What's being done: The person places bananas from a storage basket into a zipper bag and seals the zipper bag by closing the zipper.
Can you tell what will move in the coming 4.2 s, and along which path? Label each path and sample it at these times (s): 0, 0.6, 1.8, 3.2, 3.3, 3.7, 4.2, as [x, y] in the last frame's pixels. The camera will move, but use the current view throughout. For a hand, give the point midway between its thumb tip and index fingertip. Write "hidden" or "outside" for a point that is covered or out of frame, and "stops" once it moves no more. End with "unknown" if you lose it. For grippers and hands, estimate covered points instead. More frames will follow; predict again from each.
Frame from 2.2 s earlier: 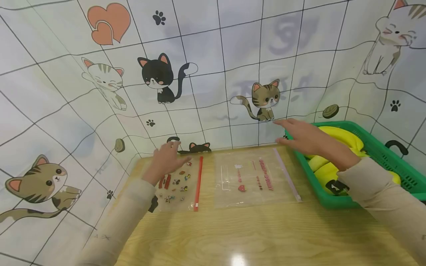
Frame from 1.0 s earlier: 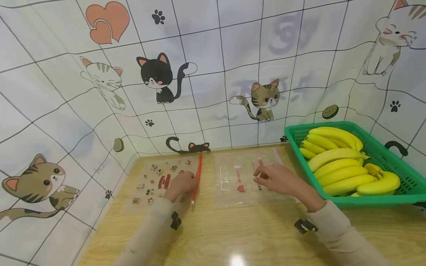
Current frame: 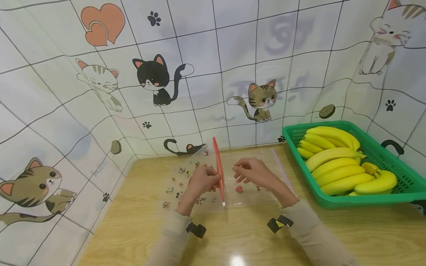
clear zipper bag with red zipper and cartoon print: [190, 182] [201, 182] [203, 181] [217, 169] [218, 170] [214, 178] [215, 179]
left hand: [222, 179] [232, 182] [227, 180] [209, 171] [213, 169] [219, 161] [214, 157]
right hand: [235, 169] [232, 170] [232, 179] [248, 178] [246, 177] [239, 178] [240, 174]

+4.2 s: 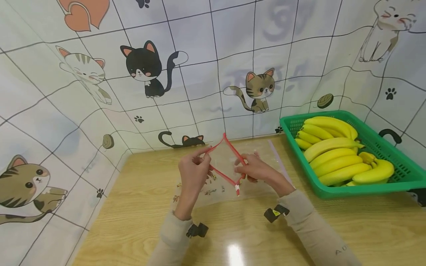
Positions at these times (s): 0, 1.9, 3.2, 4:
single pale yellow banana: [328, 144] hidden [317, 116] [256, 127]

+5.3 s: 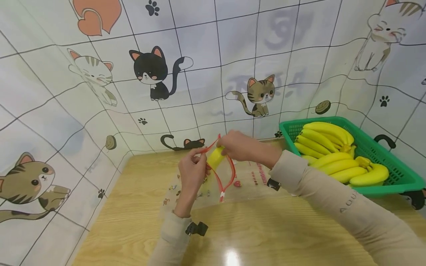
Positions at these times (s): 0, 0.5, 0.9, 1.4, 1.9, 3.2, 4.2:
single pale yellow banana: [214, 159] [210, 163] [206, 169] [190, 183] [173, 199] stops
right hand: [223, 152] [216, 160] [208, 163] [209, 165] [206, 168] [260, 132] [334, 145]

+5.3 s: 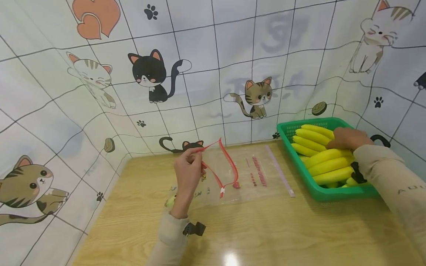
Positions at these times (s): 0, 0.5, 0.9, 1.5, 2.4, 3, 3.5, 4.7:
clear zipper bag with red zipper and cartoon print: [207, 181] [208, 181] [207, 180] [207, 181] [208, 181] [207, 182] [203, 185] [200, 187]
bunch of three yellow bananas: [329, 165] [331, 165] [333, 165] [324, 171] [324, 143] [278, 137] [225, 150] [212, 167]

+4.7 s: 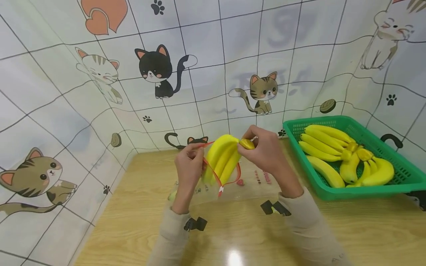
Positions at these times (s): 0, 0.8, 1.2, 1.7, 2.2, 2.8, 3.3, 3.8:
bunch of three yellow bananas: [222, 159] [212, 171] [207, 175] [204, 180] [201, 183] [200, 185] stops
right hand: [244, 145] [223, 156] [218, 158] [213, 158] [212, 164] [210, 162] [208, 164] [208, 166]

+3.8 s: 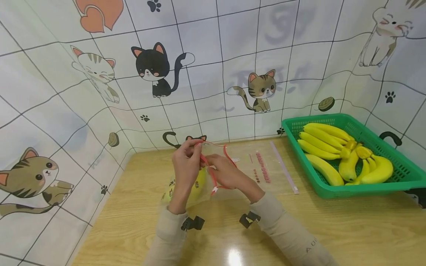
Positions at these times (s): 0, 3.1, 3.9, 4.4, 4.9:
single yellow banana: [326, 169] hidden [328, 157] [333, 154] [329, 133]

